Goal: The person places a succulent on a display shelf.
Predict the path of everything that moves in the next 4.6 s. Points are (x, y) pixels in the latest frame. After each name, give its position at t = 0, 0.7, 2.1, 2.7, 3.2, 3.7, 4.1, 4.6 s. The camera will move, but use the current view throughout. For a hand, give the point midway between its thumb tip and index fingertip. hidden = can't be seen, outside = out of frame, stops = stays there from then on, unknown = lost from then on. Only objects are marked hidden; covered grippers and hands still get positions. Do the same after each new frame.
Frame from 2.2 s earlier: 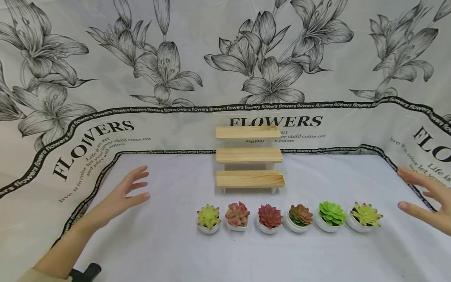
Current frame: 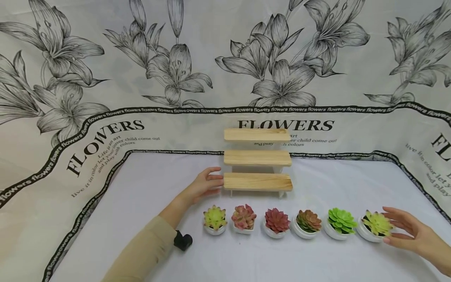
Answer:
yellow-green succulent in round white pot: (375, 226) (375, 226) (381, 212) (375, 196) (365, 188) (352, 175) (342, 163) (339, 152)
right hand: (384, 216) (383, 223) (388, 210) (379, 194) (371, 187) (361, 174) (350, 164) (347, 152)

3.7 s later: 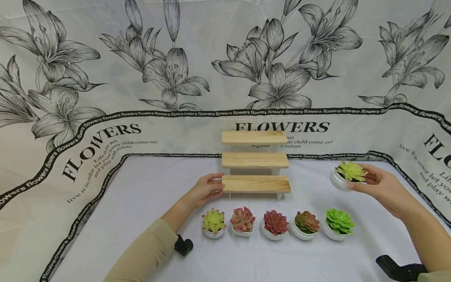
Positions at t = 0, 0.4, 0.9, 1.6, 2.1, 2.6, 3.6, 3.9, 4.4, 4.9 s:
yellow-green succulent in round white pot: (348, 175) (338, 163) (335, 153) (316, 138) (295, 129) (271, 126) (241, 125) stops
right hand: (357, 174) (345, 165) (343, 153) (326, 135) (302, 127) (278, 126) (249, 124) (248, 125) (250, 124) (259, 126)

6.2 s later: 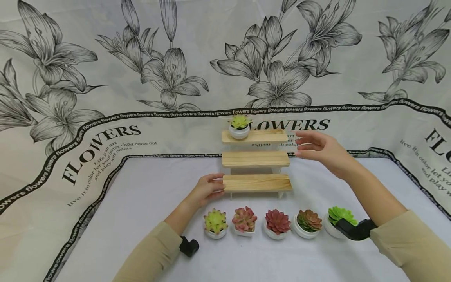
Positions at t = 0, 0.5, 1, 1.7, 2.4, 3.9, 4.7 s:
bright green succulent in white pot: (340, 220) (340, 220) (340, 220) (340, 220) (340, 220) (343, 217) (342, 204)
right hand: (302, 143) (322, 159) (340, 180) (352, 199) (347, 213) (349, 215) (348, 201)

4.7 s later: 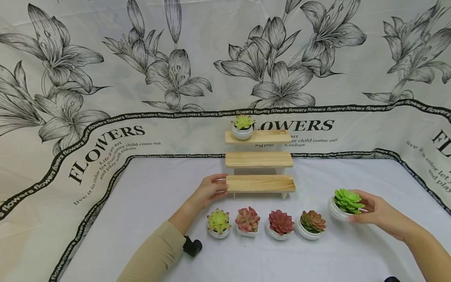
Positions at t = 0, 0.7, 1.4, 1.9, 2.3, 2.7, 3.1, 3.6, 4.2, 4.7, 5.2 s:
bright green succulent in white pot: (346, 204) (343, 189) (331, 169) (323, 160) (317, 149) (304, 143) (291, 135) (281, 129) (273, 125) stops
right hand: (352, 202) (349, 187) (339, 169) (330, 160) (321, 150) (308, 142) (297, 135) (287, 129) (280, 125) (279, 126) (291, 126)

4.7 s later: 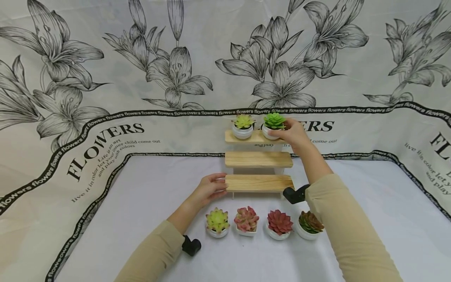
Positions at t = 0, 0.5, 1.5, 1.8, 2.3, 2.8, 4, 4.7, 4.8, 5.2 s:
brown-green succulent in white pot: (309, 225) (309, 225) (309, 225) (309, 225) (309, 225) (309, 225) (310, 224) (313, 211) (314, 207) (311, 191)
right hand: (280, 126) (291, 126) (309, 154) (312, 168) (318, 184) (321, 207) (314, 222) (317, 209) (317, 205) (316, 188)

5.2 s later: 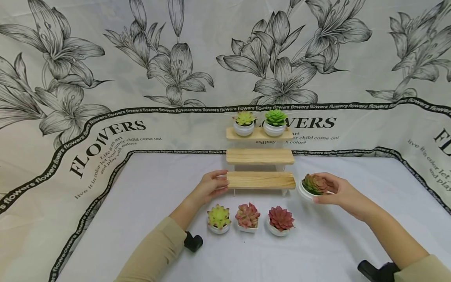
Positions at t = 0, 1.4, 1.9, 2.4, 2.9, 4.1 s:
brown-green succulent in white pot: (312, 188) (264, 148) (252, 149) stops
right hand: (318, 185) (268, 146) (257, 149) (256, 149) (258, 149) (285, 175)

